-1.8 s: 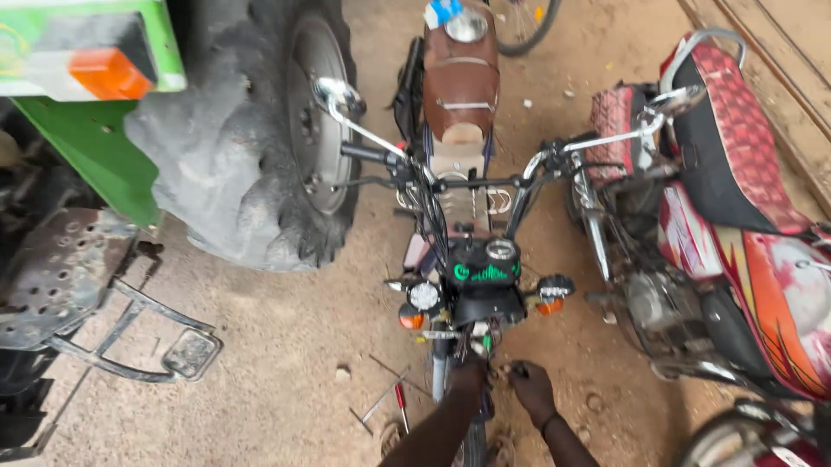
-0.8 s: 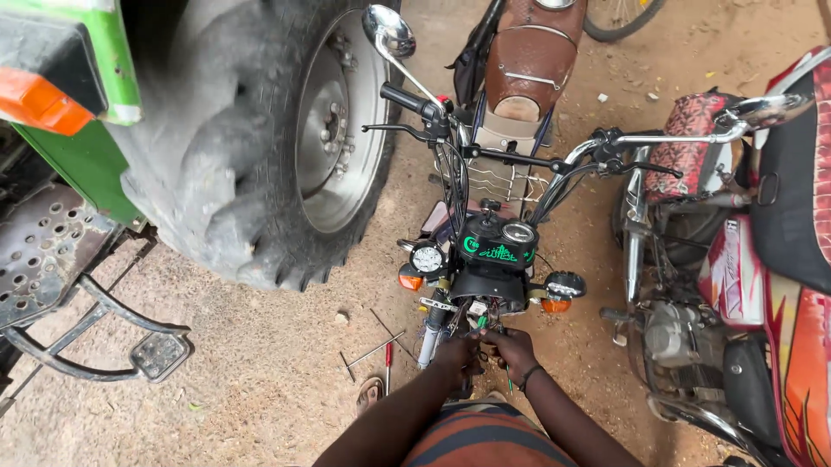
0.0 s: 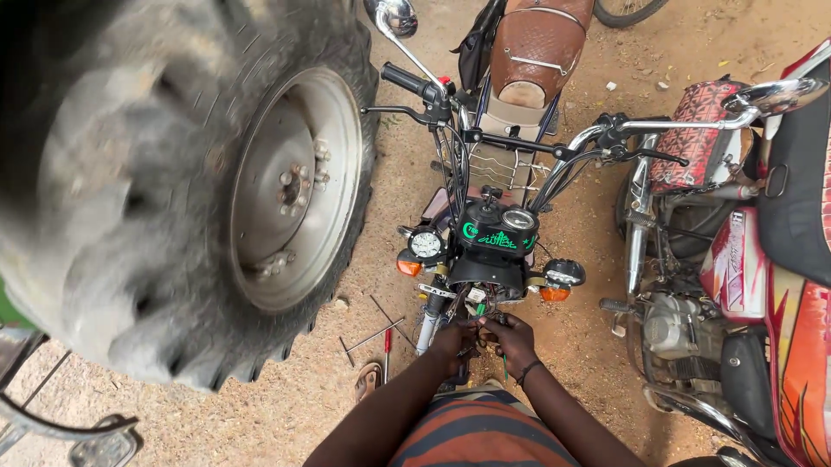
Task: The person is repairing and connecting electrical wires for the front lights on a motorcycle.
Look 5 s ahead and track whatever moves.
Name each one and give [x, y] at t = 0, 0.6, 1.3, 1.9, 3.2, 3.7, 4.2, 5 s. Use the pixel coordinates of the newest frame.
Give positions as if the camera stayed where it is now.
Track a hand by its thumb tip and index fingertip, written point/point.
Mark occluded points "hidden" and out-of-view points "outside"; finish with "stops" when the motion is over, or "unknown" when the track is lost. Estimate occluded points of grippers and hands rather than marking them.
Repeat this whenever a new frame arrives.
headlight wire bundle with connectors: [478, 322] [477, 321] [477, 320] [478, 319] [466, 314] stops
ignition key: [487, 204] [487, 204] [487, 204] [487, 204] [487, 204] [465, 205] [458, 200] [465, 205]
left hand: [471, 331]/[474, 325] [471, 328]/[475, 325] [472, 331]/[478, 325] [477, 331]/[477, 329] [462, 316]/[476, 321] stops
right hand: [482, 320]/[487, 321] [483, 319]/[489, 323] [483, 320]/[489, 323] [484, 321]/[490, 324] [471, 221]/[473, 220] [460, 206]/[463, 197] [452, 200]/[462, 195] [461, 205]/[464, 196]

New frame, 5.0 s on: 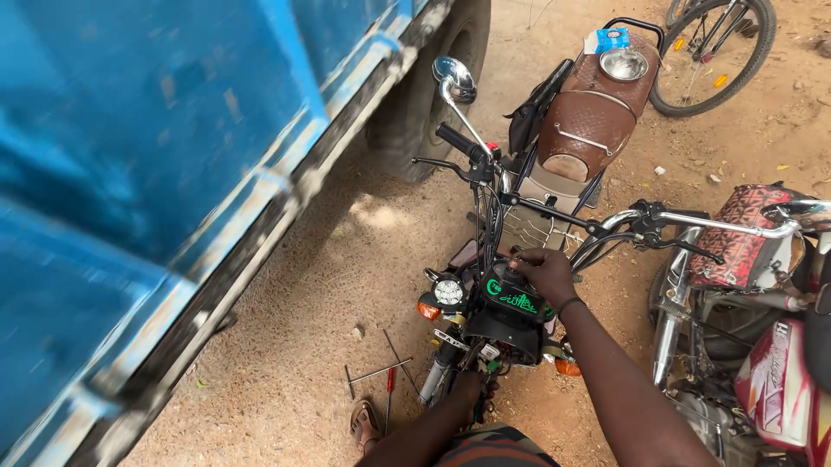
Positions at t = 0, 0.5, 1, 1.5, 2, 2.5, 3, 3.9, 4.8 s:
headlight wire bundle with connectors: [488, 371] [489, 369] [487, 374] [487, 379] [481, 382] [488, 398] [486, 395] stops
left hand: [478, 375]/[495, 384] [477, 378]/[486, 383] [475, 378]/[482, 379] [474, 387]/[476, 388] [471, 388]/[470, 383] [472, 400]/[486, 404] [476, 396]/[483, 406] [477, 402]/[484, 403] [470, 396]/[481, 401]
right hand: [511, 264]/[515, 255] [498, 189]/[517, 169] [496, 181]/[515, 159] [505, 183]/[517, 165] [502, 185]/[514, 169] [526, 296]/[525, 305] [493, 408]/[495, 392] [493, 403]/[495, 400] [496, 407]/[501, 401]

